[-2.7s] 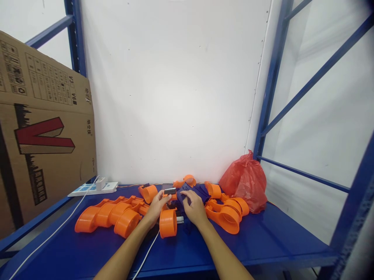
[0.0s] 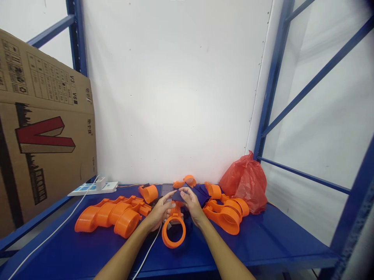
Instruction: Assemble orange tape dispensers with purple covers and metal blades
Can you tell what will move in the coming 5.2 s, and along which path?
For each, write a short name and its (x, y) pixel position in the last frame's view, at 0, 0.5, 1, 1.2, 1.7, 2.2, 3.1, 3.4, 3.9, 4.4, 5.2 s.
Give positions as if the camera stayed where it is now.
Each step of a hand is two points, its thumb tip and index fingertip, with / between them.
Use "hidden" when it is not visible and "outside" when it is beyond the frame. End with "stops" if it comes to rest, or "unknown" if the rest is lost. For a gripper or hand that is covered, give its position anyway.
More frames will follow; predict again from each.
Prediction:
orange tape dispenser body: (174, 222) (171, 226) (170, 222) (172, 215) (174, 208) (176, 207) (173, 206) (175, 205) (176, 204) (176, 204) (168, 192)
small purple end cap: (176, 196) (174, 197) (174, 195) (168, 192) (164, 189) (165, 189) (164, 188) (164, 188) (164, 189) (164, 189) hidden
purple plastic cover: hidden hidden hidden hidden (195, 194) (182, 189) (178, 192) (177, 191) (177, 191) (177, 191) (176, 199)
left hand: (176, 202)/(176, 190) (176, 200)/(176, 193) (173, 194)/(173, 192) (170, 190)/(171, 190) (164, 186)/(174, 188) (165, 186)/(175, 187) (165, 186)/(168, 184) (165, 188)/(164, 185) (166, 189)/(165, 185) (166, 189)/(165, 184) (167, 192)/(163, 181)
right hand: (182, 192)/(180, 191) (178, 196)/(180, 195) (181, 191)/(178, 191) (189, 191)/(187, 190) (192, 197)/(194, 197) (190, 189)/(188, 191) (181, 193)/(180, 191) (180, 194)/(180, 190) (181, 195)/(180, 190) (181, 195)/(180, 190) (175, 206)/(177, 190)

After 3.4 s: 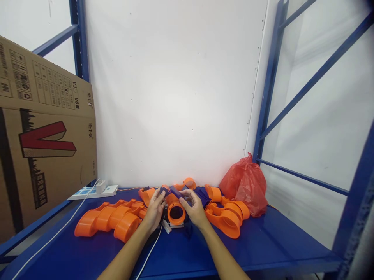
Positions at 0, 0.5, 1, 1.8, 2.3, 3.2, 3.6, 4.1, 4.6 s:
orange tape dispenser body: (175, 208) (176, 207) (176, 207) (168, 195) (167, 195) (174, 196) (150, 180) (124, 189) (121, 193)
small purple end cap: (164, 191) (163, 192) (164, 192) hidden hidden (183, 177) (162, 171) (136, 186) (136, 190)
purple plastic cover: (177, 194) (177, 194) (177, 194) (176, 202) (175, 202) (183, 191) (155, 182) hidden hidden
left hand: (165, 191)/(164, 188) (166, 192)/(165, 188) (166, 192)/(165, 187) (167, 195)/(162, 184) (167, 194)/(162, 186) (177, 204)/(174, 187) (151, 184)/(151, 173) (130, 185)/(125, 183) (124, 186)/(123, 186)
right hand: (180, 197)/(180, 193) (181, 198)/(180, 193) (180, 198)/(180, 193) (175, 209)/(177, 192) (174, 208)/(176, 193) (187, 194)/(181, 193) stops

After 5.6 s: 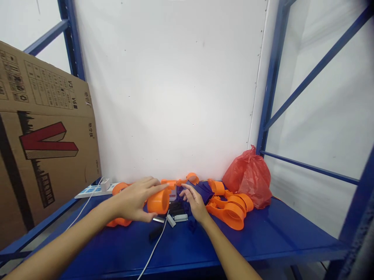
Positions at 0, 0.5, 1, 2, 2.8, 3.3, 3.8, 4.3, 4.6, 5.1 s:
orange tape dispenser body: (162, 198) (185, 206) (174, 203) (160, 198) (164, 205) (170, 211) (174, 212) stops
metal blade: hidden hidden hidden (178, 218) (180, 193) (185, 187) stops
left hand: (155, 214)/(171, 187) (181, 198)/(180, 180) (171, 187)/(173, 188) (157, 184)/(160, 187) (164, 187)/(165, 191) (171, 189)/(174, 191) (174, 191)/(176, 187) stops
right hand: (187, 189)/(181, 185) (193, 184)/(188, 183) (188, 190)/(185, 193) (177, 219)/(175, 218) (185, 192)/(182, 193) (190, 188)/(188, 186) stops

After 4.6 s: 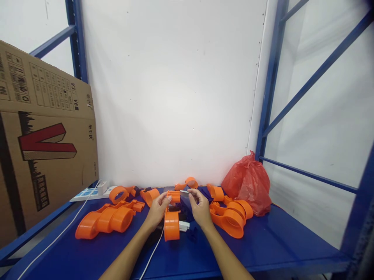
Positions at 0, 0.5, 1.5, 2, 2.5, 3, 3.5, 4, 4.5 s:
orange tape dispenser body: (172, 218) (173, 219) (174, 220) (170, 216) (165, 211) (166, 212) (167, 212) (174, 222) (175, 224)
metal blade: (185, 191) (183, 191) (178, 192) (172, 189) (166, 187) (167, 187) (168, 187) (176, 193) (178, 195)
black plastic blade holder: hidden hidden hidden hidden hidden hidden (186, 206) (180, 197) (178, 199)
left hand: (172, 195)/(175, 191) (173, 196)/(176, 192) (174, 198)/(177, 192) (171, 194)/(175, 193) (163, 189)/(166, 193) (164, 191)/(166, 196) (165, 190)/(167, 194) (175, 199)/(175, 194) (176, 200)/(176, 195)
right hand: (190, 193)/(187, 191) (188, 194)/(187, 189) (187, 194)/(183, 194) (185, 197)/(180, 195) (186, 216)/(183, 214) (183, 217)/(181, 214) (186, 208)/(185, 206) (184, 201)/(183, 199) (183, 202)/(179, 198)

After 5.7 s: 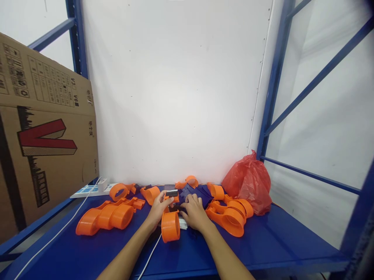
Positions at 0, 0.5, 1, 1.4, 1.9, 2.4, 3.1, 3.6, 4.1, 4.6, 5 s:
orange tape dispenser body: (171, 219) (171, 217) (172, 218) (172, 221) (173, 218) (173, 219) (174, 224) (174, 227) (172, 225) (171, 222) (175, 213)
small purple end cap: hidden (187, 196) (187, 195) (184, 194) (179, 195) (179, 197) (180, 196) (180, 199) (179, 198) (176, 196) (168, 192)
left hand: (175, 197)/(173, 196) (175, 196)/(173, 195) (175, 196)/(174, 195) (176, 198)/(175, 197) (175, 196)/(174, 194) (175, 196)/(174, 193) (179, 200)/(180, 190) (178, 201)/(180, 193) unknown
right hand: (181, 211)/(181, 208) (187, 195)/(185, 197) (185, 195)/(181, 195) (184, 194)/(183, 190) (181, 199)/(176, 190) (181, 200)/(179, 202) (184, 195)/(182, 191) (182, 195)/(181, 196) (181, 195)/(179, 193) (185, 192)/(180, 192) (197, 198)/(197, 197)

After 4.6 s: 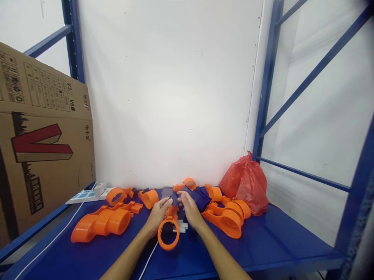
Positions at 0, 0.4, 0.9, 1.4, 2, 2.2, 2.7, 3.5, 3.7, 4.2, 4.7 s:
orange tape dispenser body: (169, 226) (173, 216) (183, 216) (184, 214) (181, 216) (182, 219) (181, 206) (179, 205) (173, 200) (170, 198) (179, 204)
small purple end cap: (174, 199) (166, 195) (166, 199) (165, 199) (165, 198) (167, 200) stops
purple plastic cover: hidden hidden (200, 193) (181, 189) (181, 194) (181, 196) (184, 197) (182, 199) (180, 203) (178, 204) (183, 197)
left hand: (172, 198)/(174, 201) (166, 193)/(169, 197) (170, 198)/(172, 199) (168, 197)/(173, 197) (168, 195)/(175, 199) (169, 197)/(175, 201) (169, 197)/(168, 193) (168, 200)/(165, 189) (168, 201)/(166, 188) (170, 200)/(165, 191) (169, 199)/(168, 189)
right hand: (182, 195)/(178, 195) (195, 200)/(195, 199) (197, 197)/(197, 198) (188, 191)/(188, 193) (186, 194)/(179, 190) (184, 197)/(177, 192) (184, 199)/(181, 192) (181, 202)/(180, 191) (177, 210)/(178, 193) (174, 212)/(175, 194) (182, 202)/(181, 190)

